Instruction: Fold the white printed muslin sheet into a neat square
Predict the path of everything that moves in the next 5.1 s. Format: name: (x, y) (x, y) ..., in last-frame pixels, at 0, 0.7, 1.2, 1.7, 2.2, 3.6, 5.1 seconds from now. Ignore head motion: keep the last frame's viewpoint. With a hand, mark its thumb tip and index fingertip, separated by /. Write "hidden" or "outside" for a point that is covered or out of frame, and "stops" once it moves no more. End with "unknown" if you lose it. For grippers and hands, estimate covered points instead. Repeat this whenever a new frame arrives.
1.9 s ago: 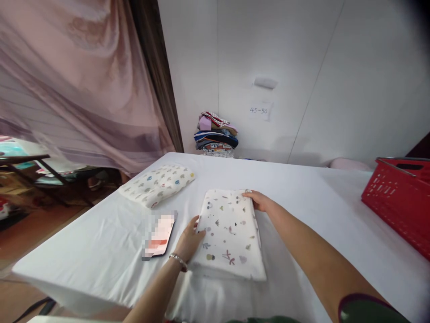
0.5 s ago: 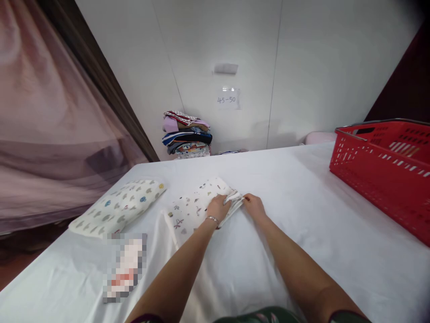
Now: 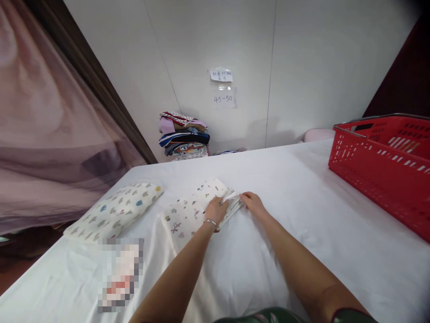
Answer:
left hand: (227, 201)/(227, 203) (235, 206)/(230, 194) (232, 199)/(228, 199) (235, 201)/(230, 200) (234, 199)/(230, 203) (235, 201)/(233, 204) (221, 222)/(225, 209)
right hand: (241, 197)/(240, 196) (243, 199)/(241, 202) (244, 201)/(245, 204) (240, 201)/(239, 199) (241, 201)/(241, 199) (242, 204)/(241, 197) (239, 198)/(239, 194)

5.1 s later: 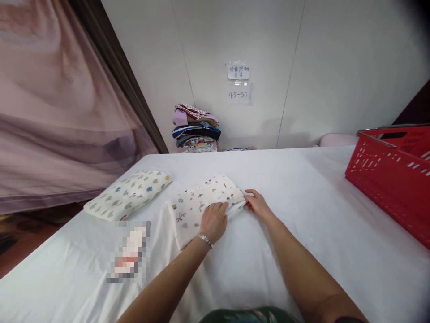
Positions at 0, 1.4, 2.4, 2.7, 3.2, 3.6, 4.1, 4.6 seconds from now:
white printed muslin sheet: (205, 203) (205, 210) (205, 213) (205, 213) (207, 212) (207, 212) (211, 192) (212, 193)
left hand: (224, 217)/(229, 205) (177, 247)/(177, 241) (196, 217)/(190, 208) (188, 207)/(179, 199) (181, 206)/(174, 200) (177, 203)/(169, 201) (183, 178)/(175, 174) (184, 206)/(181, 205)
right hand: (244, 196)/(244, 192) (244, 198)/(244, 196) (219, 202)/(222, 191) (209, 193)/(211, 182) (219, 186)/(222, 178) (227, 193)/(233, 189) (233, 185)/(238, 185) (240, 192)/(246, 189)

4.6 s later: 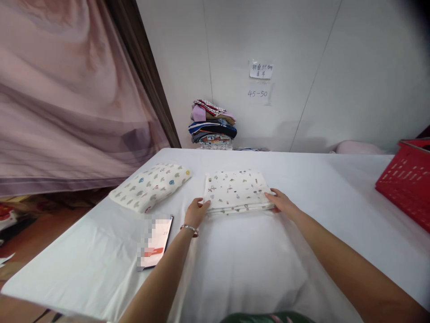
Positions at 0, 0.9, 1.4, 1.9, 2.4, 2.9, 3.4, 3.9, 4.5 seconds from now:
left hand: (209, 201)/(203, 200) (211, 207)/(205, 202) (208, 207)/(205, 203) (201, 210)/(203, 207) (206, 203)/(204, 199) (206, 183)/(203, 175) (204, 179)/(207, 176) (203, 174)/(202, 172) (223, 186)/(218, 179)
right hand: (266, 193)/(270, 190) (272, 199)/(275, 204) (274, 201)/(274, 201) (246, 214)/(243, 200) (221, 217)/(218, 201) (224, 214)/(217, 205) (224, 214)/(217, 206) (223, 216)/(216, 208) (244, 183)/(247, 176)

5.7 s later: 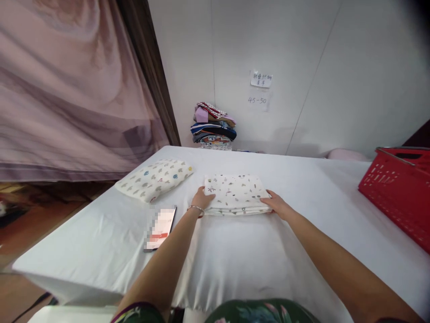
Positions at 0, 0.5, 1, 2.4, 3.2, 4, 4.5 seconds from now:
left hand: (214, 197)/(205, 189) (206, 207)/(201, 200) (231, 224)/(229, 223) (218, 218)/(216, 220) (205, 222)/(204, 221) (199, 213)/(202, 219) (201, 220)/(203, 223)

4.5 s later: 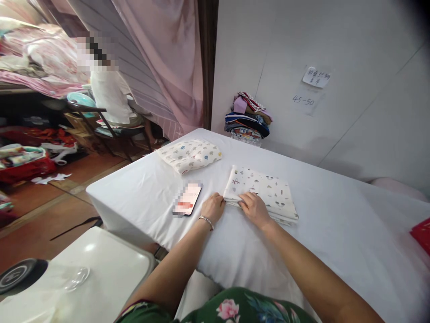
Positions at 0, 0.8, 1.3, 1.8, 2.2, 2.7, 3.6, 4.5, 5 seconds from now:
left hand: (223, 202)/(224, 205) (227, 212)/(224, 207) (224, 207)/(224, 207) (225, 206)/(224, 204) (223, 207)/(224, 209) (224, 204)/(224, 208) (229, 209)/(232, 205) (227, 200)/(229, 195) (227, 199)/(228, 191)

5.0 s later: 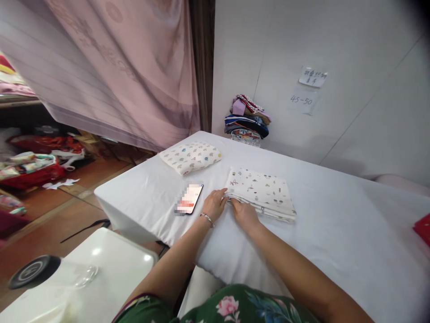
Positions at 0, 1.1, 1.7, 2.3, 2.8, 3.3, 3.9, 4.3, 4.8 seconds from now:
left hand: (227, 198)/(227, 190) (224, 202)/(227, 195) (226, 206)/(224, 197) (225, 206)/(225, 208) (223, 208)/(224, 209) (224, 207)/(224, 209) (234, 210)/(237, 209) (238, 210)/(239, 209) (241, 210)/(242, 211)
right hand: (235, 205)/(231, 201) (232, 206)/(227, 207) (231, 206)/(226, 206) (232, 209)/(228, 204) (241, 210)/(239, 209) (270, 218)/(265, 210) (280, 213)/(274, 205) (280, 205)/(275, 199) (280, 208)/(276, 201)

